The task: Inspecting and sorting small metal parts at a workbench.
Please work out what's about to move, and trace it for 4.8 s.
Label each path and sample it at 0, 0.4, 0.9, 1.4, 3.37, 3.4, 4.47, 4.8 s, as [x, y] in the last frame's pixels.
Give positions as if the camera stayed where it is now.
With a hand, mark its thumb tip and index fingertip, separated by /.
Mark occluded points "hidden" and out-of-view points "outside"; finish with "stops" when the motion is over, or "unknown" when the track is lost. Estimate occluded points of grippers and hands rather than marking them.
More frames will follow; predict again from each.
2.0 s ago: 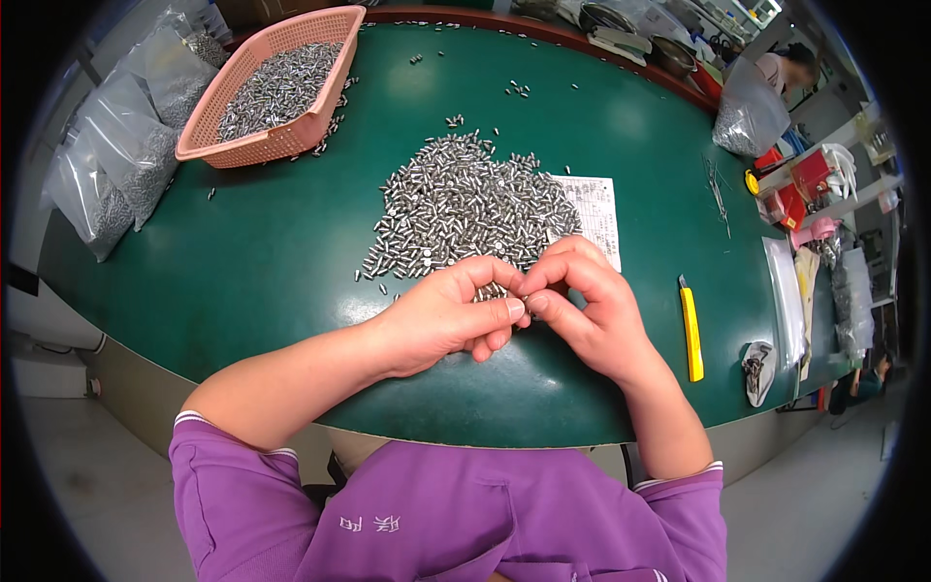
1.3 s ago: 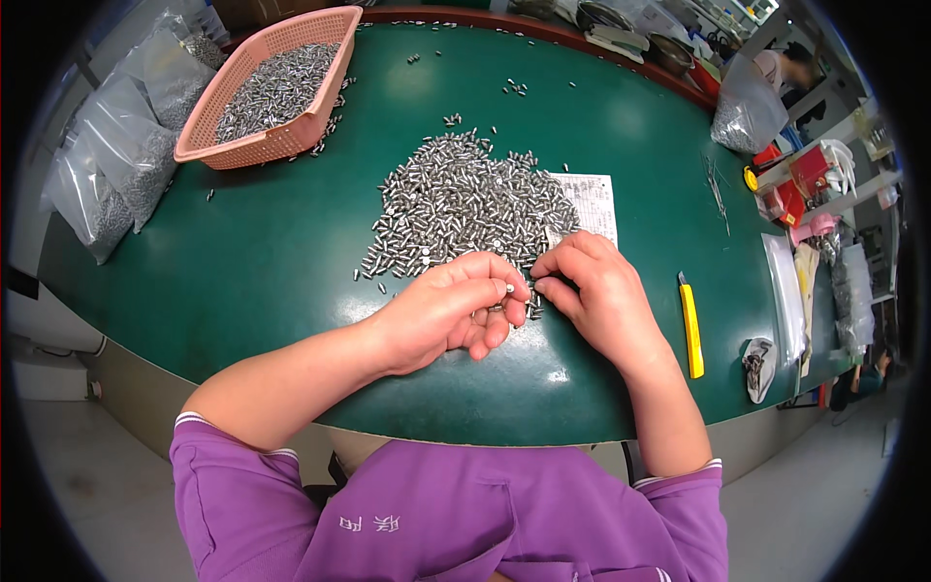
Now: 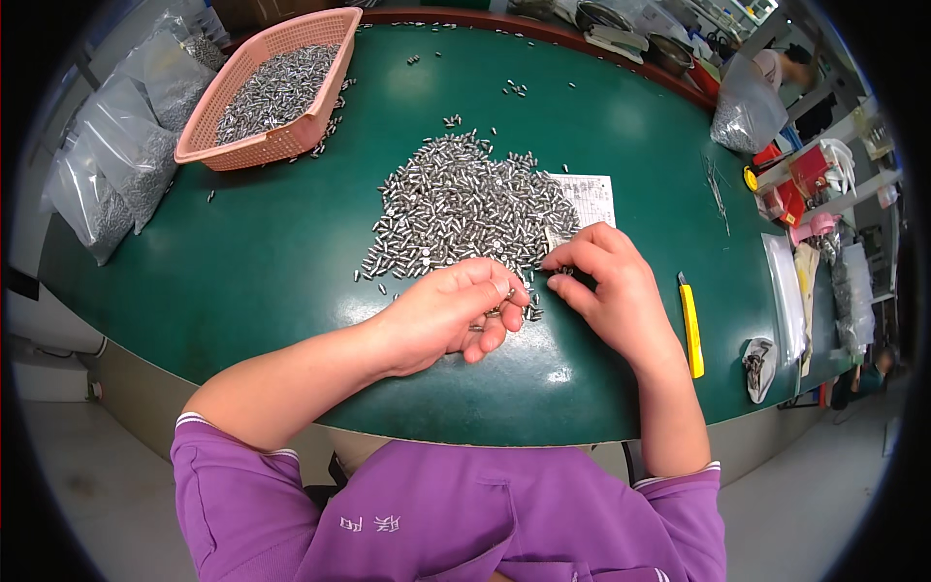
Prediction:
right hand: [561, 280]/[558, 262] [544, 287]/[542, 274] [542, 281]/[543, 268] [541, 278]/[542, 268] [538, 279]/[533, 266] [539, 280]/[534, 267] [528, 295]/[531, 285] [540, 273]/[538, 261]

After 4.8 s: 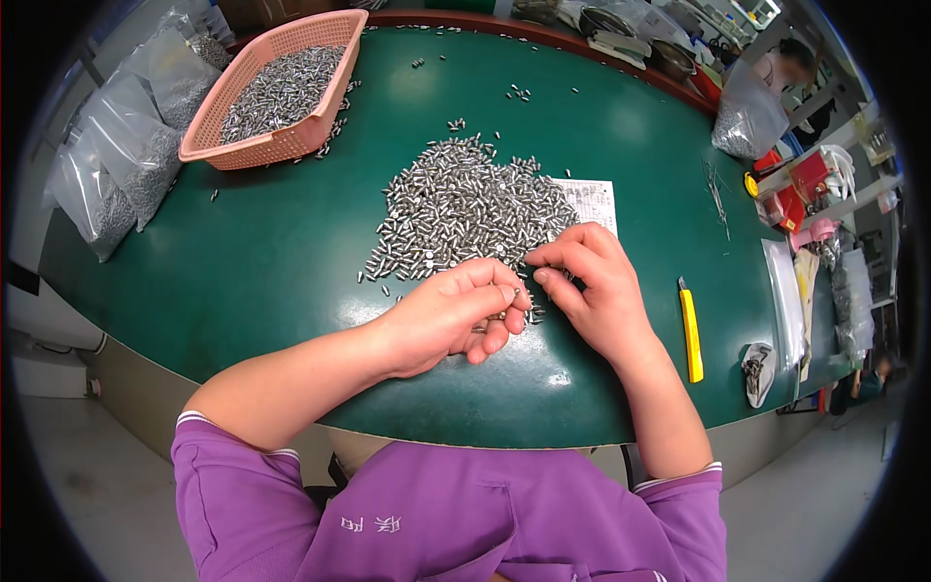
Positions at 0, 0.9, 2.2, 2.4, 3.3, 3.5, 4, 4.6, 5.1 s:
right hand: [542, 276]/[540, 264] [532, 289]/[533, 274] [529, 299]/[533, 291] [541, 281]/[541, 271] [548, 289]/[548, 278] [549, 289]/[551, 276] [553, 283]/[559, 272] [549, 280]/[549, 268] [538, 284]/[536, 269]

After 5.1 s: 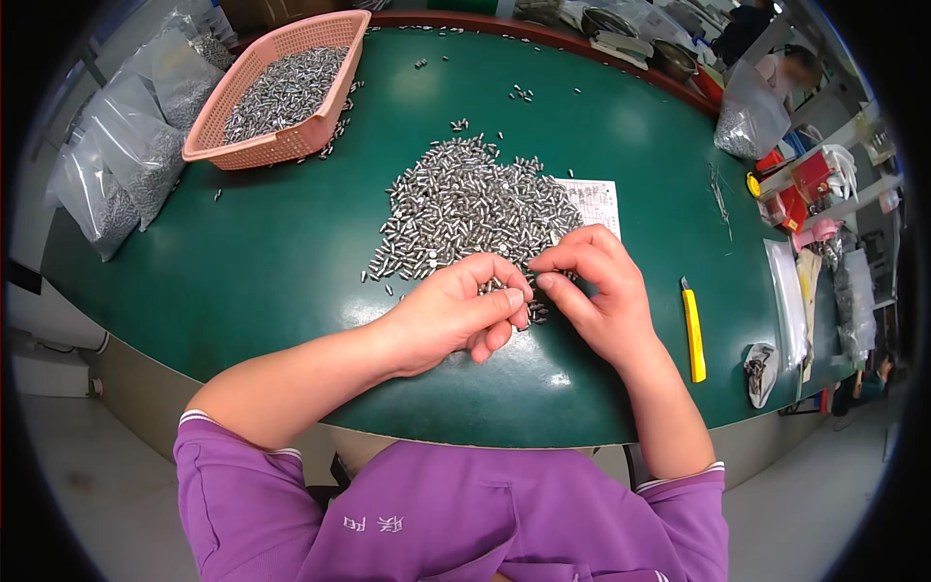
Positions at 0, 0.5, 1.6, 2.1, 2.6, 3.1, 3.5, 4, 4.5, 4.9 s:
handful of small metal parts: [521, 295] [516, 293] [514, 290] [517, 296] [523, 290] [518, 294] [494, 298] [508, 288] [505, 288] [488, 295]
left hand: [519, 295]/[523, 295] [514, 287]/[527, 295] [514, 282]/[526, 298] [518, 290]/[527, 294] [520, 292]/[524, 298] [513, 288]/[526, 301] [501, 272]/[518, 281] [507, 284]/[513, 276] [504, 276]/[511, 286] [493, 264]/[512, 284]
right hand: [541, 284]/[539, 269] [548, 283]/[549, 273] [541, 292]/[542, 280] [543, 282]/[545, 272] [541, 285]/[538, 274] [534, 289]/[534, 278] [541, 289]/[542, 278] [533, 288]/[537, 276] [572, 270]/[576, 253] [562, 294]/[562, 273]

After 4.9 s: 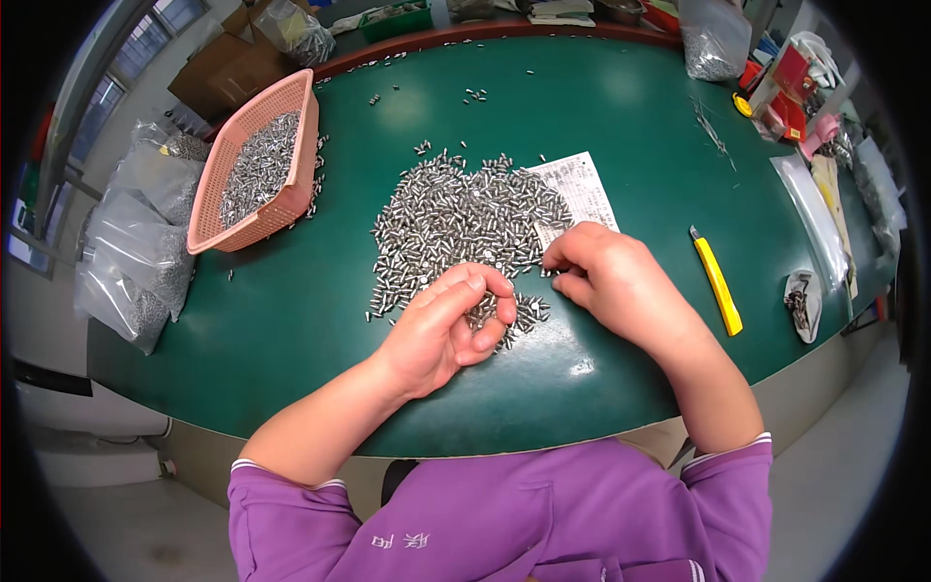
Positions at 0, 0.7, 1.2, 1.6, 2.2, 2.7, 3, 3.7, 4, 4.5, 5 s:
handful of small metal parts: [480, 306] [480, 308] [477, 305] [479, 304] [507, 304] [504, 297] [502, 295] [491, 303] [486, 306] [489, 283] [493, 280]
left hand: [476, 274]/[501, 289] [474, 271]/[503, 287] [471, 270]/[501, 282] [473, 270]/[499, 279] [506, 300]/[514, 295] [498, 288]/[514, 292] [496, 288]/[512, 289] unknown
right hand: [563, 282]/[556, 262] [580, 273]/[566, 251] [566, 290]/[550, 271] [543, 303]/[534, 287] [527, 303]/[507, 273] [560, 291]/[555, 279] [557, 293]/[552, 281] [545, 295]/[542, 280] [544, 290]/[540, 279] [524, 274]/[523, 261] [514, 268]/[502, 250]

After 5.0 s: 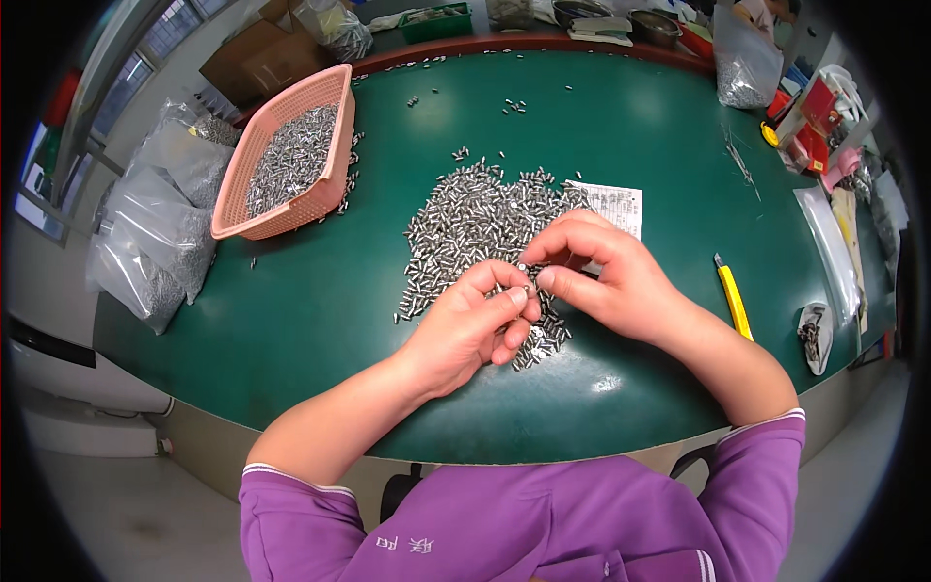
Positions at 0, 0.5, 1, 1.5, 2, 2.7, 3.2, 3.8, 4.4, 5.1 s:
right hand: [548, 283]/[538, 264] [559, 278]/[556, 269] [544, 296]/[528, 259] [559, 289]/[552, 268] [543, 282]/[536, 275] [538, 299]/[525, 289] [550, 298]/[532, 285] [552, 284]/[532, 273] [553, 285]/[541, 267] [543, 291]/[533, 262]

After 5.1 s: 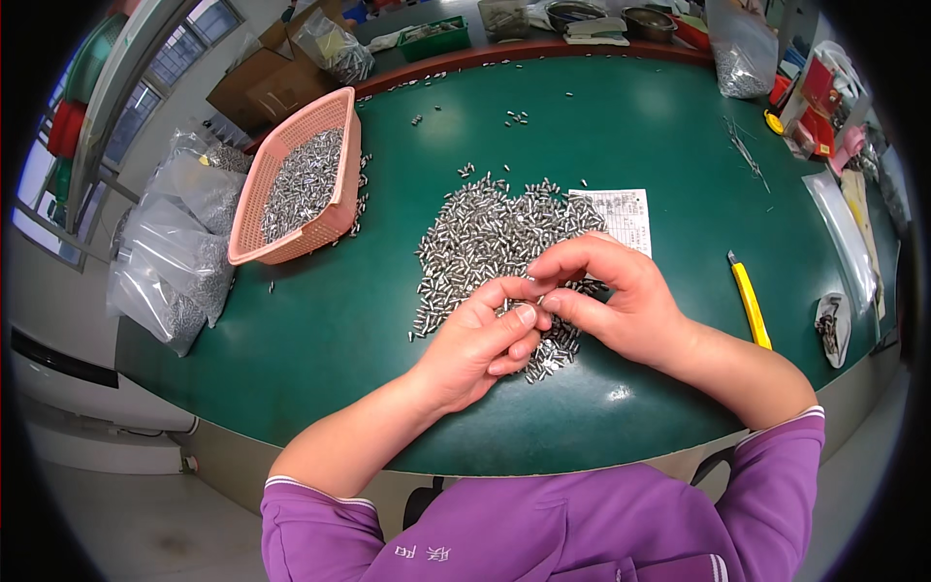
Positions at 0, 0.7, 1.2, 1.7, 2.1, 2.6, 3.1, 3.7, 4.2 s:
handful of small metal parts: [535, 304] [528, 305] [524, 308] [531, 308] [528, 307] [534, 315] [524, 310] [518, 318] [520, 329]
right hand: [551, 302]/[538, 274] [558, 312]/[557, 299] [559, 290]/[554, 269] [554, 297]/[545, 273] [557, 307]/[554, 296] [547, 323]/[534, 290] [561, 305]/[553, 293] [591, 332]/[588, 314] [562, 280]/[555, 265]

